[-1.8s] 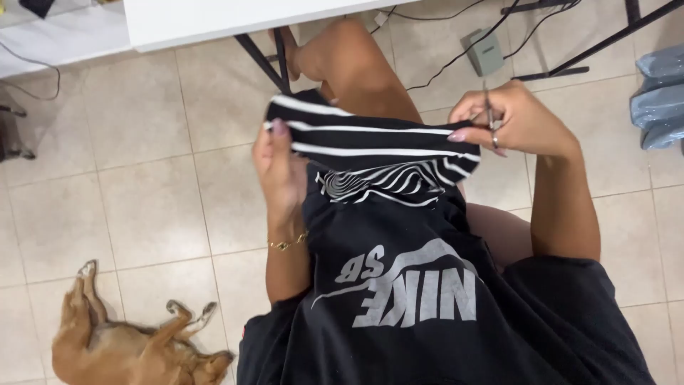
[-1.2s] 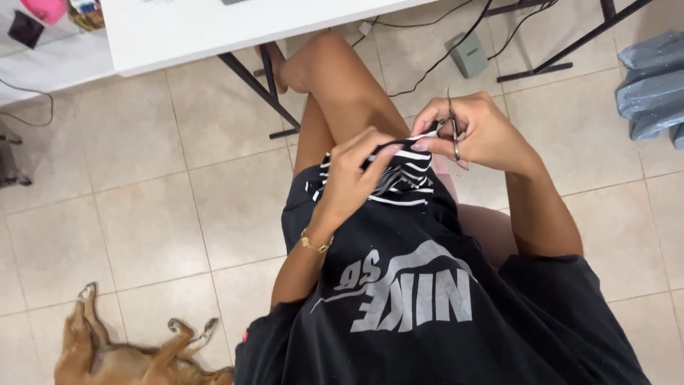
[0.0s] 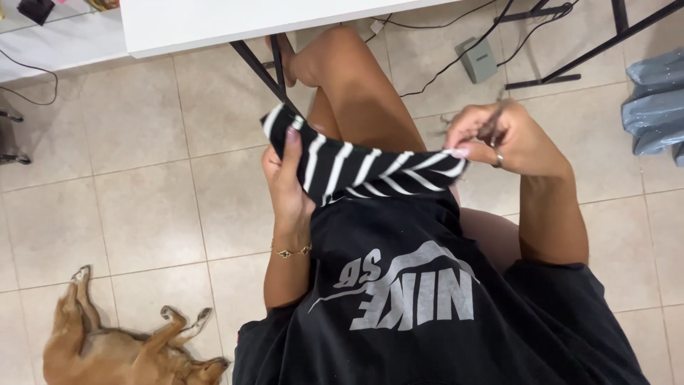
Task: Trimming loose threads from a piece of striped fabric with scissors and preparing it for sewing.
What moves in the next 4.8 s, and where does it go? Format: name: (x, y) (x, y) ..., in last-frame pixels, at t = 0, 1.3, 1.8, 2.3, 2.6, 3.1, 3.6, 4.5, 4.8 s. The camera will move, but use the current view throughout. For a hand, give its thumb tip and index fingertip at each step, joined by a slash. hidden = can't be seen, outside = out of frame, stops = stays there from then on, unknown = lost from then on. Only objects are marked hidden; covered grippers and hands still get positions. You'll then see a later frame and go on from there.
black and white striped fabric: (358, 171) (381, 176) (372, 171) (373, 172) (373, 172) (375, 175) (382, 184) (377, 179) (377, 181)
small metal scissors: (495, 124) (428, 191) (405, 192) (406, 189) (408, 190) (420, 185) (455, 173) (411, 192) (411, 191)
left hand: (293, 131)/(312, 133) (382, 156)/(384, 167) (384, 162)/(391, 166) (385, 162)/(393, 162) (387, 162)/(394, 162) (388, 164)/(395, 170) stops
right hand: (454, 151)/(448, 147) (425, 249)/(386, 212) (403, 247)/(370, 220) (406, 244)/(371, 222) (407, 243)/(373, 222) (412, 241)/(380, 211) (397, 162)/(404, 155) (401, 240)/(396, 229) (402, 241)/(396, 230)

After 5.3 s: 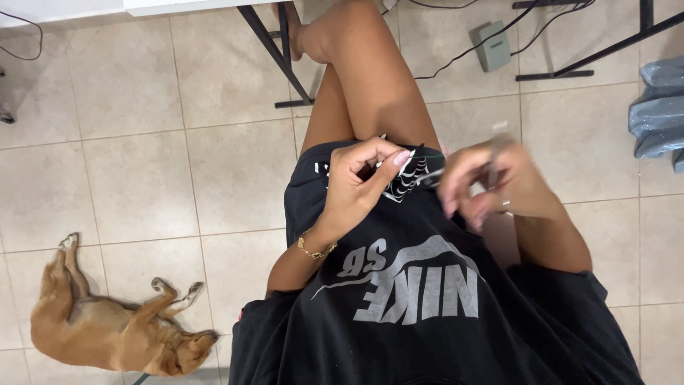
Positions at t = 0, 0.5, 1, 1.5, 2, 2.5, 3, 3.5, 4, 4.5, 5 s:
small metal scissors: (495, 168) (470, 175) (488, 149) (513, 141) (472, 134) (452, 194) (432, 178) (444, 177) (435, 178) (440, 179) (477, 174)
left hand: (406, 154)/(409, 166) (408, 149)/(411, 157) (427, 166)/(431, 164) (423, 165)/(425, 150) (410, 164)/(421, 161) (400, 150)/(413, 148) (397, 151)/(412, 148) (402, 151)/(416, 147) (402, 150)/(417, 147) (409, 155)/(422, 152) (404, 151)/(417, 149)
right hand: (467, 217)/(451, 204) (426, 138)/(423, 137) (439, 149)/(437, 144) (459, 138)/(458, 131) (433, 164)/(431, 158) (442, 256)/(418, 221) (428, 237)/(409, 221) (442, 236)/(418, 222) (437, 232)/(417, 224) (433, 231)/(413, 218) (465, 237)/(436, 218)

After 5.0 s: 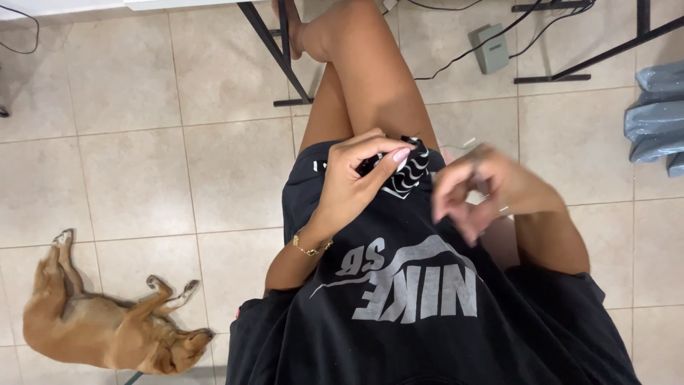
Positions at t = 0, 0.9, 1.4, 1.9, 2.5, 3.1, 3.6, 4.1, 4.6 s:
small metal scissors: (478, 176) (425, 185) (429, 179) (437, 189) (443, 185) (440, 190) (437, 190) (444, 188) (465, 180)
left hand: (405, 153)/(418, 151) (402, 154)/(417, 156) (406, 155)/(419, 158) (410, 159)/(421, 162) (413, 162)/(425, 165) stops
right hand: (465, 240)/(436, 220) (418, 234)/(406, 229) (422, 234)/(409, 226) (427, 241)/(412, 229) (438, 240)/(420, 225) (431, 242)/(420, 231) (427, 244)/(416, 232) (433, 238)/(420, 227) (464, 233)/(439, 217)

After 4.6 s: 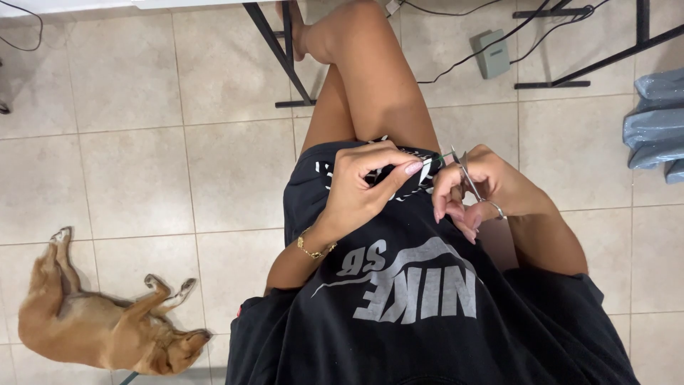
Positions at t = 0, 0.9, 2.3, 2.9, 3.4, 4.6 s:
black and white striped fabric: (411, 178) (395, 154) (359, 124) (380, 131) (398, 129) (398, 118)
small metal scissors: (468, 180) (459, 139) (442, 71) (435, 86) (465, 137) (464, 139)
left hand: (417, 161)/(428, 167) (391, 128)/(406, 125) (370, 90)/(376, 87) (375, 88)/(388, 86) (390, 100)/(395, 112) (385, 102)/(390, 124)
right hand: (467, 232)/(442, 217) (416, 137)/(420, 132) (409, 82)/(407, 86) (401, 116)/(403, 105) (439, 111)/(435, 113) (434, 114)/(436, 120)

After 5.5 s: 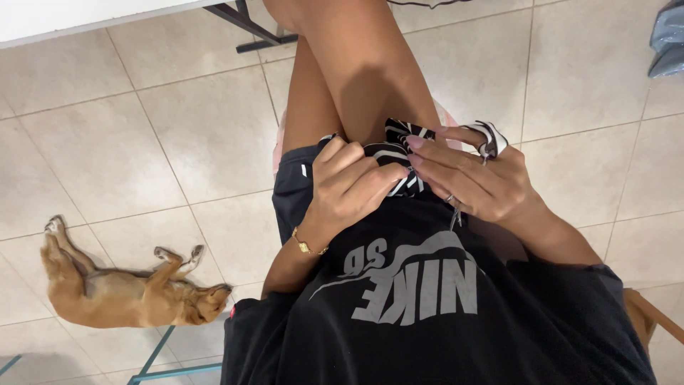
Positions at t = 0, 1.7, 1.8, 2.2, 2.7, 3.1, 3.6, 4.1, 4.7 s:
black and white striped fabric: (404, 163) (369, 170) (367, 176) (388, 169) (402, 166) stops
small metal scissors: (455, 211) hidden (327, 30) (446, 165) (484, 154) (456, 149) (463, 165) (491, 155) (453, 146)
left hand: (391, 157)/(401, 172) (357, 155)/(367, 141) (355, 152)/(363, 149) (376, 156)/(379, 166) (396, 152)/(395, 167) (399, 157)/(383, 145) (401, 156)/(409, 151) (406, 154)/(415, 150) (395, 144)/(404, 141)

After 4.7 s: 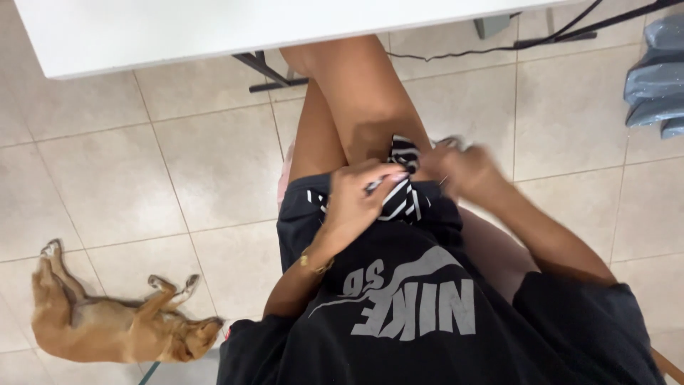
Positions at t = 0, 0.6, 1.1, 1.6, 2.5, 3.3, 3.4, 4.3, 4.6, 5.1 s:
black and white striped fabric: (395, 190) (387, 191) (372, 191) (372, 191) (372, 191) (391, 187) (397, 188) (410, 195) (410, 202) (410, 194)
small metal scissors: (446, 178) hidden hidden hidden outside (433, 158) (451, 158) (483, 164) (500, 179) (488, 215)
left hand: (393, 172)/(401, 170) (426, 201)/(426, 196) outside outside (120, 115)/(101, 84) (374, 181)/(370, 163) (381, 186)/(379, 173) (385, 192)/(386, 200) (384, 200)/(389, 203) (412, 198)/(412, 203)

